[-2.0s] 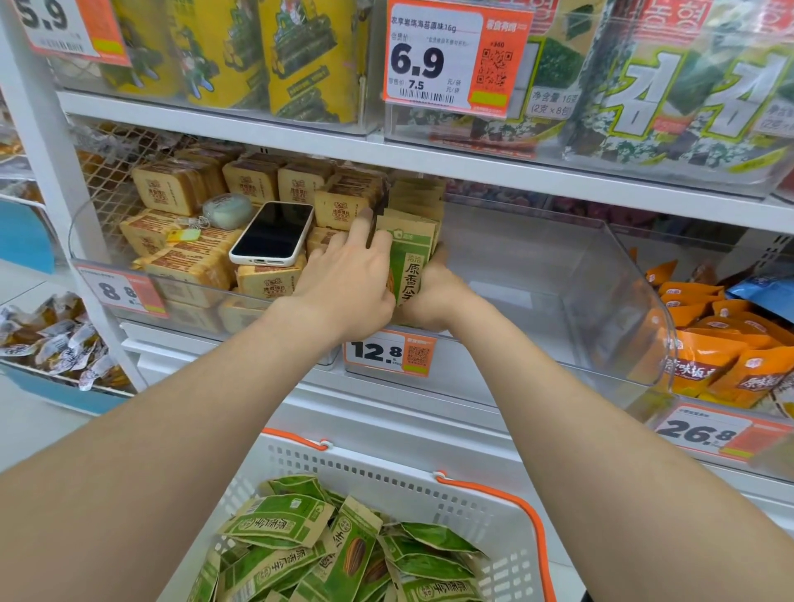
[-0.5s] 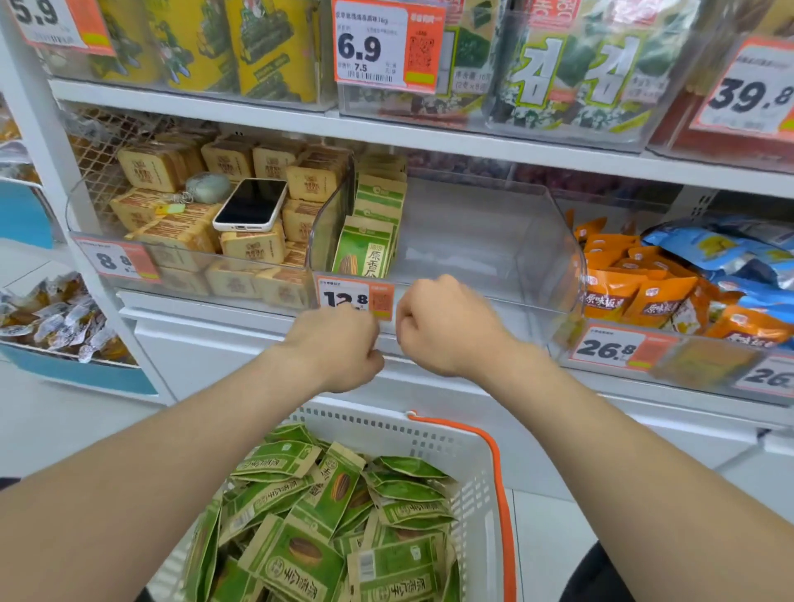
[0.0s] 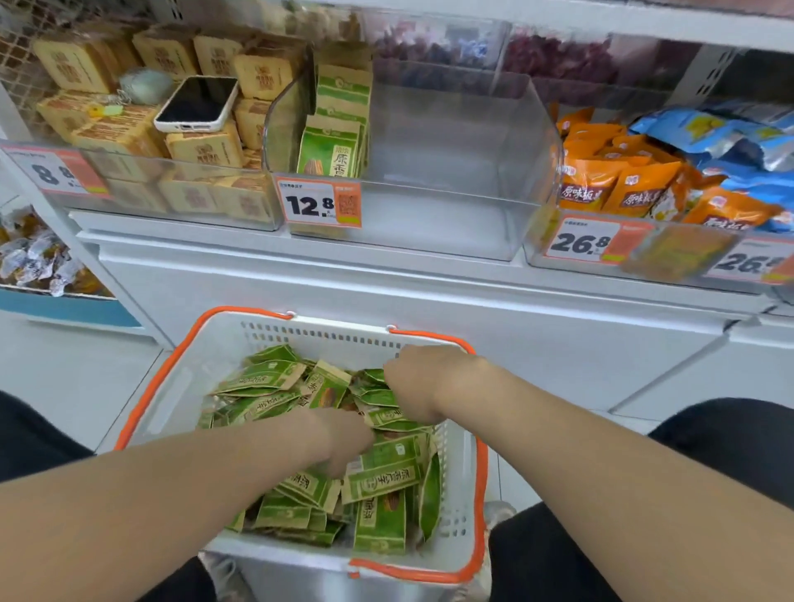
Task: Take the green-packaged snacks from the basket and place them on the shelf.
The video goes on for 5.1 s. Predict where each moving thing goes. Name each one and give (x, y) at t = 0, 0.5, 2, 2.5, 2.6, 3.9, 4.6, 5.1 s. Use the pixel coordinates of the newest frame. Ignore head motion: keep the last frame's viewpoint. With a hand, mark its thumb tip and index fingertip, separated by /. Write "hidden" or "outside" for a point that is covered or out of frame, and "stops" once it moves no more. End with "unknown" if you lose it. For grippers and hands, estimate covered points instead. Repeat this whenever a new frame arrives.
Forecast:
green sunflower seed packet: hidden hidden (370, 238) (379, 132) (386, 125) (338, 137) (337, 143) (336, 151)
left hand: (332, 458)/(351, 449) (302, 496)/(372, 444) (321, 140)/(326, 215) (281, 144)/(306, 115) (275, 145)/(300, 108) (298, 157)/(301, 87) (301, 153)/(305, 65) (302, 154)/(314, 126)
right hand: (416, 388)/(409, 394) (412, 417)/(413, 421) (381, 166)/(366, 229) (397, 103)/(386, 120) (395, 103)/(394, 111) (304, 174)/(346, 151) (311, 173)/(315, 135) (329, 177)/(336, 136)

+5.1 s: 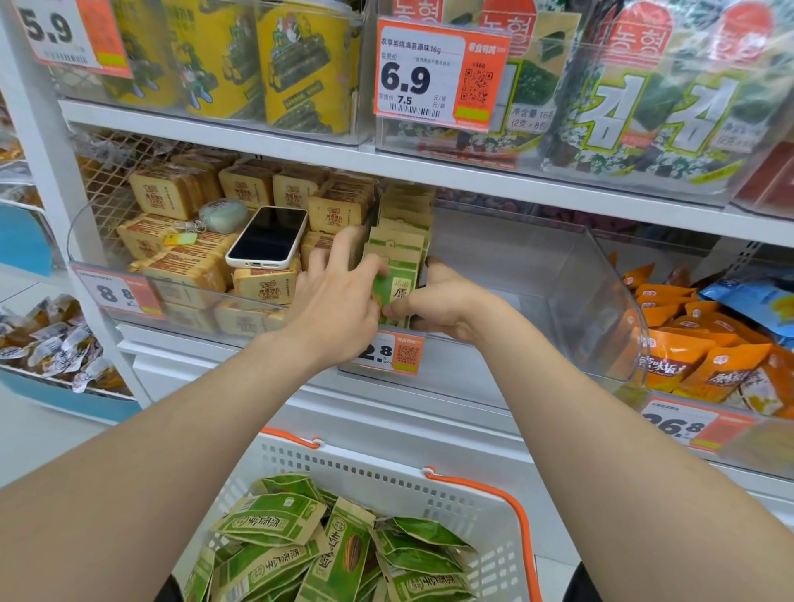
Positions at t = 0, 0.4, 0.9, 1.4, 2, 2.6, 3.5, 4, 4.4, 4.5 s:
green sunflower seed packet: hidden hidden hidden hidden hidden (439, 579) (435, 500) (426, 467) (442, 453) (445, 424)
left hand: (365, 297)/(380, 270) (371, 299)/(378, 273) (422, 359)/(418, 354) (425, 577)/(416, 571) outside (422, 586)/(411, 551) (433, 454)/(404, 471) (384, 436)/(385, 453) (434, 408)/(413, 453) (433, 382)/(418, 424)
right hand: (387, 317)/(399, 277) (384, 309)/(399, 297) (445, 380)/(455, 389) outside outside (476, 541)/(450, 522) (445, 480)/(438, 482) (428, 531)/(427, 463) (450, 441)/(461, 447) (459, 417)/(476, 410)

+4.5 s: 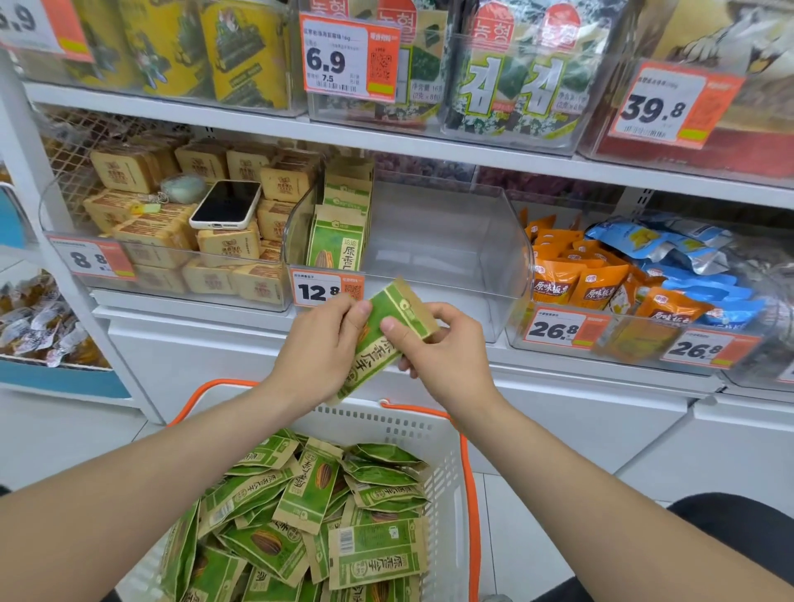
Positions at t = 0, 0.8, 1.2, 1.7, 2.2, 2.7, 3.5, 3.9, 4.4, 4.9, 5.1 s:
green sunflower seed packet: (380, 335) (388, 214) (344, 244) (336, 247) (336, 243) (341, 243) (331, 243) stops
green sunflower seed packet: (309, 485) (309, 485) (309, 485) (309, 485) (309, 485) (309, 485) (309, 485) (309, 485) (315, 474) (348, 428) (368, 385)
left hand: (366, 300)/(357, 334) (300, 261)/(306, 216) (308, 259)/(299, 185) (307, 255)/(292, 187) (315, 254)/(288, 180) (318, 258)/(300, 190) (344, 430)/(343, 422) (273, 536)/(328, 525) (290, 492)/(339, 458) (315, 391)/(331, 383) (325, 345)/(338, 352)
right hand: (387, 324)/(402, 322) (394, 215)/(394, 216) (335, 267)/(340, 265) (322, 272)/(331, 261) (331, 263)/(324, 226) (326, 265)/(335, 255) (406, 426)/(411, 432) (404, 485)/(401, 495) (396, 473)/(394, 482) (348, 482)/(354, 400) (353, 398)/(358, 393)

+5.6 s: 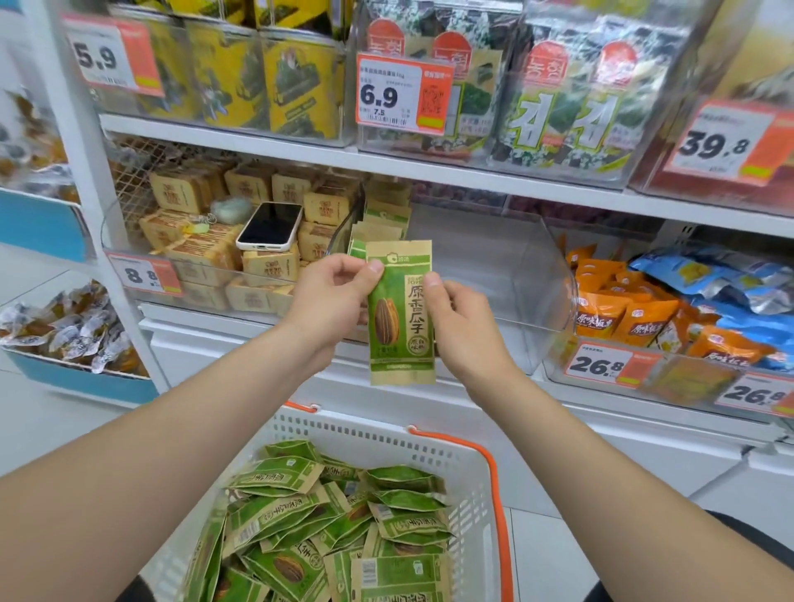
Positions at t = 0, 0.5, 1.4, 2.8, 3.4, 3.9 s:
green sunflower seed packet: (401, 313) (432, 201) (377, 266) (371, 264) stops
left hand: (376, 263)/(378, 275) (330, 261)/(349, 226) (346, 282)/(352, 217) (353, 279)/(357, 221) (378, 336)/(353, 339) (344, 503)/(350, 504)
right hand: (425, 273)/(410, 307) (458, 198)/(453, 210) (384, 281)/(394, 285) (410, 228)/(400, 261) (395, 307)/(389, 319) (419, 501)/(423, 503)

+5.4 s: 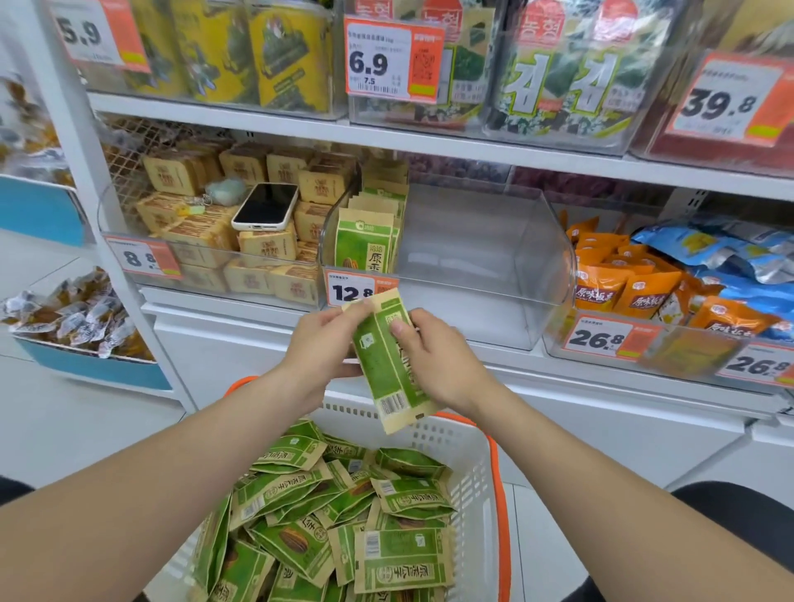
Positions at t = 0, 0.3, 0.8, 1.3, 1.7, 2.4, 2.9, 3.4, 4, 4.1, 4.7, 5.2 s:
green sunflower seed packet: (392, 360) (385, 284) (411, 237) (400, 223) (429, 188) (375, 233) (366, 249) stops
left hand: (372, 306)/(379, 319) (374, 244)/(382, 277) (365, 189)/(393, 209) (369, 164)/(376, 189) (351, 190)/(366, 190) (333, 207)/(346, 200) (320, 210)/(337, 182) (362, 227)/(368, 200) (388, 257)/(366, 204) (379, 252)/(362, 204) (374, 259)/(367, 187) (398, 264)/(322, 175)
right hand: (393, 319)/(394, 337) (366, 310)/(400, 253) (404, 228)/(409, 226) (393, 213)/(407, 179) (422, 157)/(433, 147) (379, 225)/(385, 219) (374, 258)/(431, 209) (402, 244)/(395, 244) (398, 224)/(373, 235) (407, 231)/(390, 244) (391, 207)/(370, 223) (393, 199)/(361, 216)

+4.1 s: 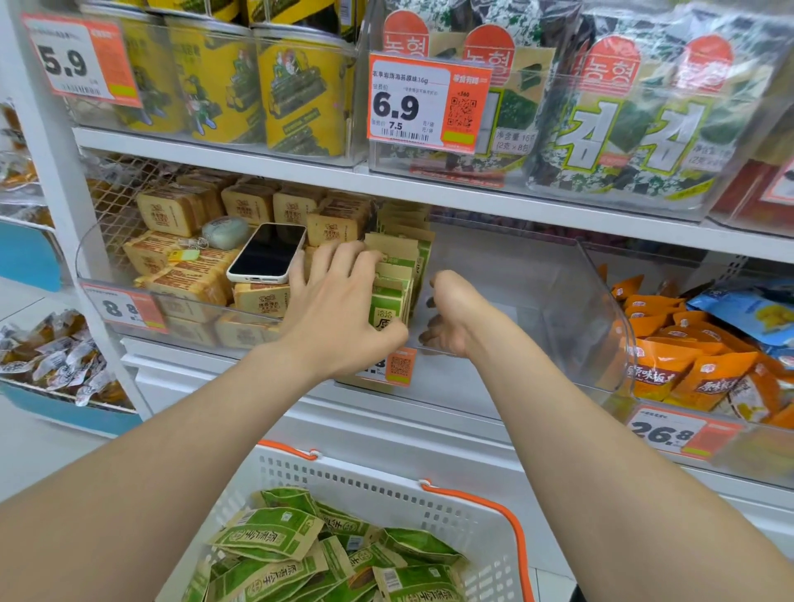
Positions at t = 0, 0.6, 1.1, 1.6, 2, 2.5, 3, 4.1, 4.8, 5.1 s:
green sunflower seed packet: (386, 309) (384, 305) (381, 306) (386, 307) (380, 301) (383, 308) (381, 312) (367, 303) stops
white basket with orange handles: (347, 540) (347, 540) (347, 540) (347, 540) (347, 540) (347, 540) (347, 540) (347, 540) outside outside
left hand: (397, 319)/(379, 259) (392, 328)/(386, 241) (418, 331)/(335, 227) (418, 330)/(382, 244) (413, 328)/(368, 266) (422, 322)/(382, 247) (419, 334)/(375, 236) (360, 578)/(377, 542) (371, 558)/(382, 560) (369, 576)/(381, 575)
right hand: (428, 288)/(407, 300) (411, 261)/(387, 280) (414, 252)/(376, 268) (421, 244)/(384, 285) (427, 315)/(407, 322) (429, 315)/(412, 293) (455, 312)/(440, 317) (454, 571)/(444, 580) outside outside

